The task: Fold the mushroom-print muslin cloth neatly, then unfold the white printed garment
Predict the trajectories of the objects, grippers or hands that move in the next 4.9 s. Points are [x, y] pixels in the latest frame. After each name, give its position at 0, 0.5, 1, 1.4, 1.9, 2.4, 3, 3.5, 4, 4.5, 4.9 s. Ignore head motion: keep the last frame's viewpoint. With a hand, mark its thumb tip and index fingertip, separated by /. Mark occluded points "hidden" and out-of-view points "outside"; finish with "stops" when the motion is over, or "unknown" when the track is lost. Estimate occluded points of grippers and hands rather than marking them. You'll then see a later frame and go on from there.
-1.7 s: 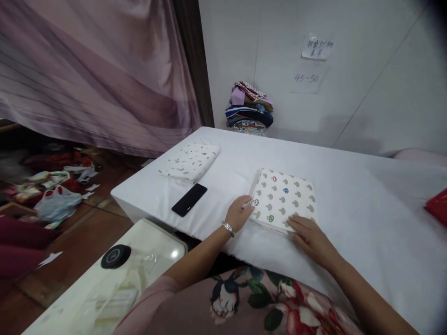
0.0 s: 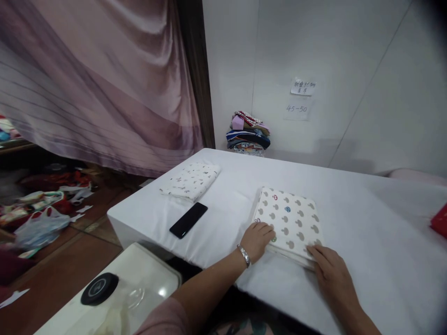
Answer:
mushroom-print muslin cloth: [288, 220] [288, 220] [288, 220] [288, 220] [288, 220] [288, 217] [289, 223] [288, 222] [285, 216] [327, 214] [299, 249]
left hand: [265, 238]/[279, 236] [257, 242]/[274, 234] [259, 249]/[273, 234] [263, 241]/[274, 235] [274, 250]/[282, 238] [274, 243]/[284, 225] [275, 245]/[287, 233] [273, 242]/[288, 233] [272, 236]/[282, 216] [291, 213]/[298, 175] [265, 220]/[264, 208]
right hand: [319, 262]/[306, 245] [318, 267]/[305, 249] [319, 276]/[308, 253] [320, 266]/[302, 248] [315, 261]/[299, 243] [325, 242]/[301, 224] [324, 264]/[305, 248] [322, 261]/[302, 244] [332, 230]/[305, 211] [373, 181]/[380, 135] [300, 201]/[300, 185]

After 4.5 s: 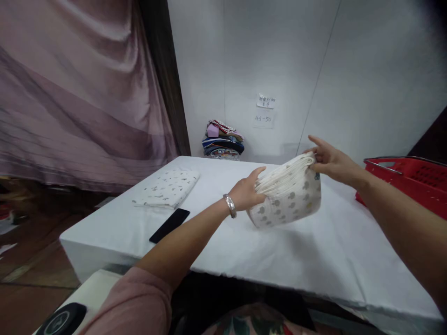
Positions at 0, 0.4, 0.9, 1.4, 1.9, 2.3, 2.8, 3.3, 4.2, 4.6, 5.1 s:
mushroom-print muslin cloth: [286, 194] [274, 233] [274, 236] [272, 233] [272, 235] [272, 235] [271, 234] stops
left hand: [262, 197]/[265, 168] [245, 214]/[243, 204] [249, 213]/[245, 210] [247, 213]/[245, 212] [245, 211]/[243, 212] [245, 212]/[243, 210] [244, 207]/[242, 208] [248, 213]/[251, 214] [245, 215]/[247, 211] [245, 212]/[245, 212] [241, 207]/[241, 208]
right hand: [309, 166]/[309, 137] [271, 193]/[270, 180] [260, 199]/[255, 199] [258, 199]/[258, 202] [257, 199]/[255, 201] [258, 199]/[255, 201] [257, 197]/[254, 199] [260, 200]/[257, 202] [259, 199]/[256, 200] [260, 200]/[254, 200] [254, 196]/[253, 197]

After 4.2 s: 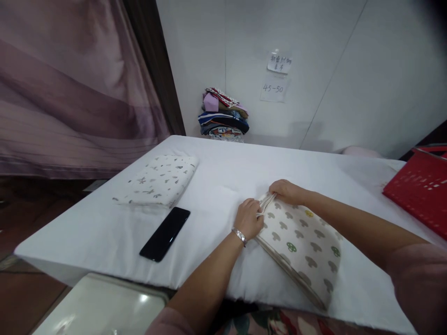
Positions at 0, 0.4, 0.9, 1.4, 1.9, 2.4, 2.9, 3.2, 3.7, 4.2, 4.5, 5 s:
mushroom-print muslin cloth: [298, 244] [296, 242] [295, 241] [293, 241] [293, 240] [293, 238] [296, 237] [294, 237] [292, 234] [294, 231] [295, 221] [296, 219]
left hand: [260, 217]/[263, 213] [261, 214]/[261, 214] [254, 207]/[254, 208] [253, 208]/[254, 207] [252, 208]/[254, 208] [252, 207]/[254, 207] [254, 205]/[256, 205] [279, 223]/[267, 205] [280, 224]/[267, 207] [263, 202]/[258, 203] [261, 207]/[255, 211] [277, 214]/[272, 201]
right hand: [276, 196]/[272, 197] [278, 198]/[269, 196] [271, 192]/[268, 193] [272, 197]/[272, 182] [268, 199]/[268, 186] [263, 205]/[263, 190] [258, 216]/[256, 198] [270, 208]/[265, 193] [289, 208]/[286, 196] [330, 234]/[336, 222] [324, 211]/[329, 197] [301, 233]/[297, 218]

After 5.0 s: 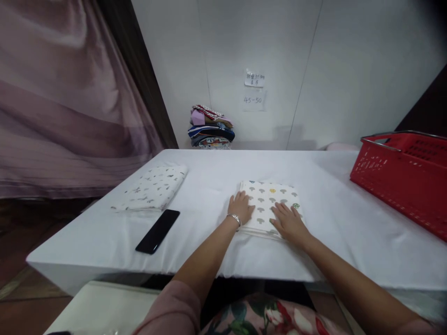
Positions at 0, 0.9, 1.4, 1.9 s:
left hand: [253, 205]/[250, 195] [258, 196]/[251, 186] [258, 196]/[251, 187] [246, 190]/[237, 185]
right hand: [273, 218]/[272, 207] [267, 209]/[264, 198] [279, 198]/[281, 191] [296, 212]/[291, 209]

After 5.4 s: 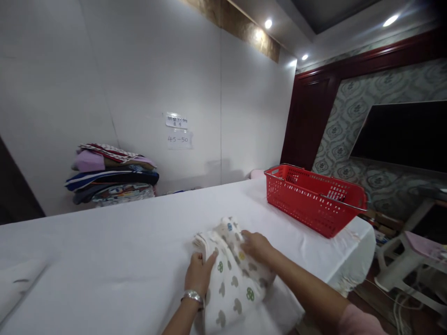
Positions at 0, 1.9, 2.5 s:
mushroom-print muslin cloth: [232, 274] [207, 303] [264, 205]
left hand: [215, 251]/[206, 256] [210, 290]/[201, 263] unknown
right hand: [240, 249]/[237, 237] [204, 296]/[193, 286] [273, 211]/[262, 195]

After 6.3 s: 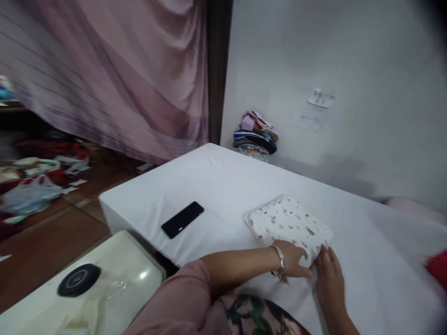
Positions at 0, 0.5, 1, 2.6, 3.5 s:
white garment with small prints: [248, 204] [306, 236] [302, 251] [329, 262] [308, 265]

